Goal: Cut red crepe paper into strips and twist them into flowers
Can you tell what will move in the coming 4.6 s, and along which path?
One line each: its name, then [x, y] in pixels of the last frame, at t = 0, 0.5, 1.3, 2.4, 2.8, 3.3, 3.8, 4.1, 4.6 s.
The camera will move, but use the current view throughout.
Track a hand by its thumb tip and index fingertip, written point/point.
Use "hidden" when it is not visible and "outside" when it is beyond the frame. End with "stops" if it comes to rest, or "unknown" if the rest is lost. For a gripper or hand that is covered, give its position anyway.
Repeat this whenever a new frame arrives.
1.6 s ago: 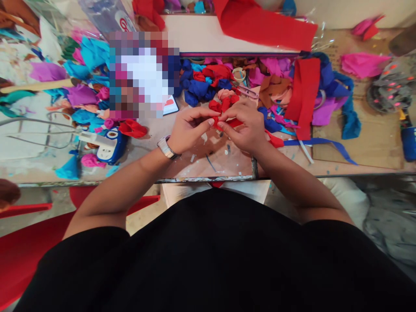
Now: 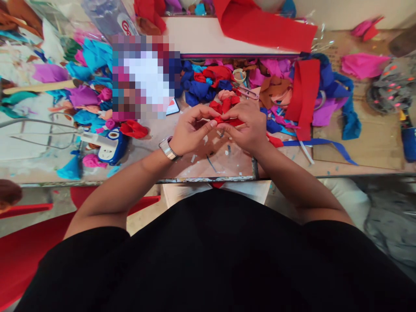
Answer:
right hand: [215, 127]/[220, 120] [217, 125]/[222, 121] [218, 124]/[222, 120] [216, 126]/[220, 120] [219, 125]/[220, 118] [220, 124]/[220, 115] [224, 119]/[222, 113] [219, 124]/[219, 116] [217, 128]/[218, 120]

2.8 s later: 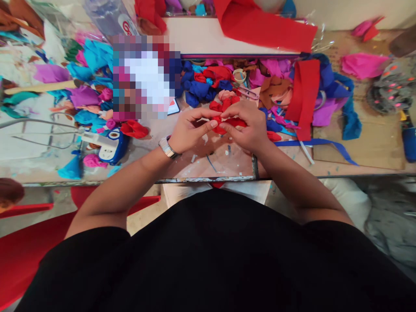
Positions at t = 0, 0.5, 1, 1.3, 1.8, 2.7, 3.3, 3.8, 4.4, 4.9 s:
left hand: [220, 125]/[219, 118] [220, 124]/[212, 122] [218, 121]/[215, 125] [216, 125]/[215, 112] [219, 131]/[216, 115] [218, 129]/[215, 116] [218, 129]/[216, 115] [218, 130]/[221, 118] [219, 128]/[221, 112] [217, 129]/[216, 117]

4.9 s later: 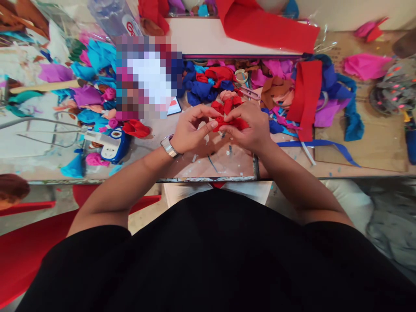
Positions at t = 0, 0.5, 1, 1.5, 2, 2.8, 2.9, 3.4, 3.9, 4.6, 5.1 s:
left hand: [218, 129]/[217, 117] [217, 126]/[217, 116] [218, 129]/[222, 111] [218, 133]/[225, 102] [220, 126]/[221, 109] [214, 119]/[215, 110] [215, 121]/[217, 110] [222, 129]/[221, 121] [220, 127]/[223, 114] [220, 133]/[227, 106] [218, 123]/[220, 107]
right hand: [218, 130]/[224, 122] [221, 125]/[224, 124] [219, 127]/[225, 121] [219, 128]/[217, 118] [217, 130]/[219, 120] [218, 130]/[217, 123] [220, 127]/[220, 126] [219, 130]/[222, 128] [222, 130]/[223, 129] [220, 127]/[222, 122] [222, 123]/[219, 112]

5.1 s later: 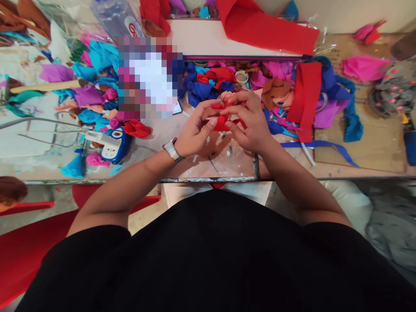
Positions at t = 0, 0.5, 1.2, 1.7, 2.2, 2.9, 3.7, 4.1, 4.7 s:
left hand: [219, 124]/[221, 108] [217, 117]/[214, 121] [216, 120]/[213, 112] [221, 125]/[219, 114] [221, 124]/[222, 117] [223, 129]/[224, 116] [222, 128]/[221, 116] stops
right hand: [223, 123]/[219, 113] [229, 121]/[228, 108] [228, 122]/[224, 113] [223, 128]/[223, 122] [225, 125]/[225, 124] [224, 125]/[225, 123] [224, 125]/[226, 123] [222, 126]/[224, 124] [221, 128]/[223, 121]

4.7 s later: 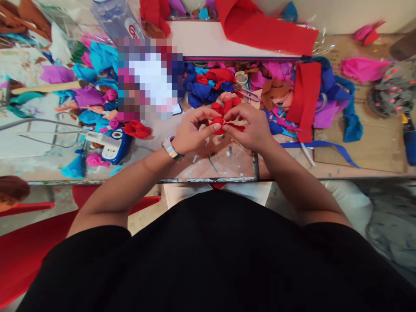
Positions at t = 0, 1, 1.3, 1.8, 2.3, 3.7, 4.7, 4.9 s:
left hand: [222, 129]/[219, 118] [218, 118]/[213, 123] [221, 123]/[213, 125] [225, 135]/[222, 116] [218, 123]/[217, 115] [222, 130]/[219, 119] [221, 124]/[221, 120] [218, 120]/[213, 118]
right hand: [221, 128]/[223, 121] [226, 122]/[226, 111] [226, 120]/[227, 111] [218, 133]/[224, 123] [222, 129]/[223, 126] [221, 126]/[226, 124] [219, 127]/[217, 117] [225, 122]/[222, 111]

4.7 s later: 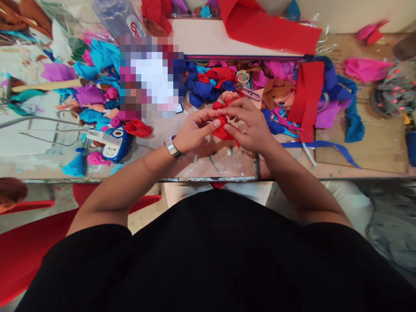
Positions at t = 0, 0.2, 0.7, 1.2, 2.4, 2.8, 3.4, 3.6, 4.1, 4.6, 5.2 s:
twisted red crepe paper strip: [223, 128] [225, 123] [225, 121] [226, 118] [220, 125] [223, 126] [221, 126] [222, 126] [221, 128] stops
left hand: [222, 123]/[222, 119] [220, 119]/[214, 117] [217, 115]/[214, 120] [219, 116]/[217, 125] [219, 122]/[222, 115] [221, 126]/[221, 111] [218, 123]/[220, 114] [221, 128]/[221, 115] [221, 132]/[220, 108] [216, 125]/[218, 116] [218, 129]/[221, 106]
right hand: [220, 127]/[218, 116] [227, 121]/[223, 110] [228, 121]/[227, 110] [229, 118]/[229, 109] [222, 126]/[227, 123] [224, 125]/[226, 122] [224, 126]/[225, 123] [225, 124]/[226, 122] [220, 129]/[218, 118] [224, 125]/[226, 124] [220, 130]/[214, 117]

